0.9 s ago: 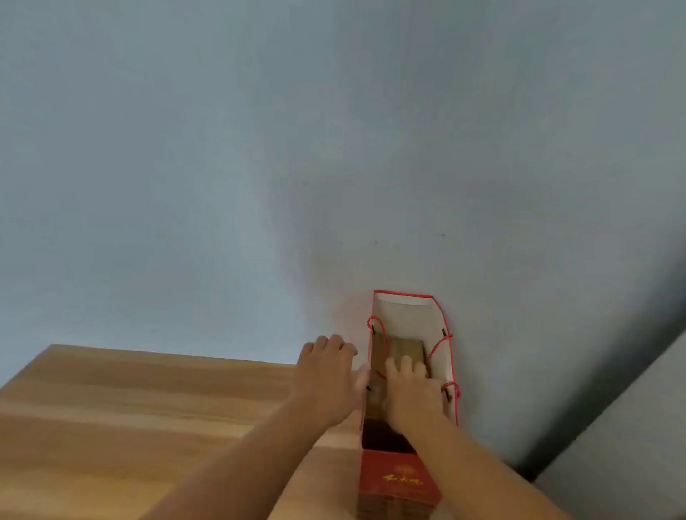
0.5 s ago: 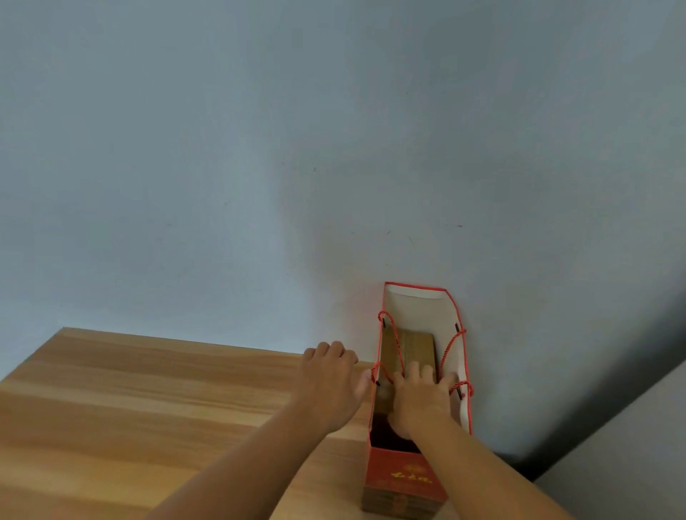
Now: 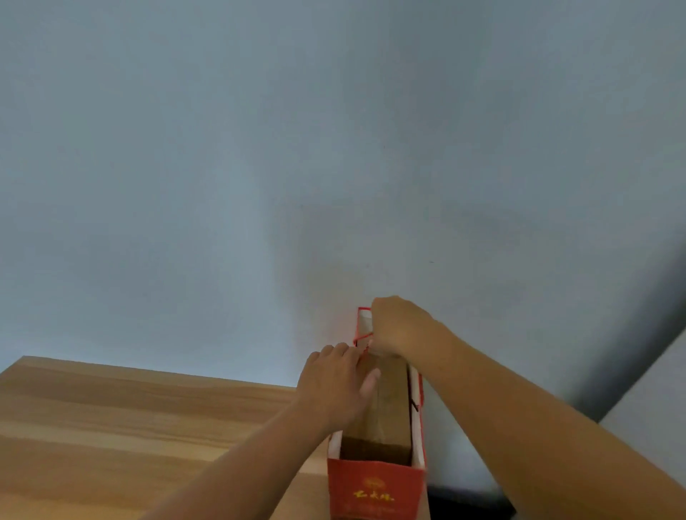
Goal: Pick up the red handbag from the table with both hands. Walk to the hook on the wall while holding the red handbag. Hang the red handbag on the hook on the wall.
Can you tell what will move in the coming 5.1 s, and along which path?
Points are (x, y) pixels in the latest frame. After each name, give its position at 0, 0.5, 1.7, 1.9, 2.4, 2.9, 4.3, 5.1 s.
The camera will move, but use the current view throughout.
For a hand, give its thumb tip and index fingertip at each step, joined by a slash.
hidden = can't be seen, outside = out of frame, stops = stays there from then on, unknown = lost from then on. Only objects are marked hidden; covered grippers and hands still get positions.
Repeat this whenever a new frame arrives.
red paper gift bag: (377, 440) (360, 438) hidden hidden hidden hidden outside outside
left hand: (381, 366)/(366, 356) (369, 340)/(361, 347) unknown
right hand: (377, 334)/(377, 325) (367, 319)/(373, 326) outside unknown

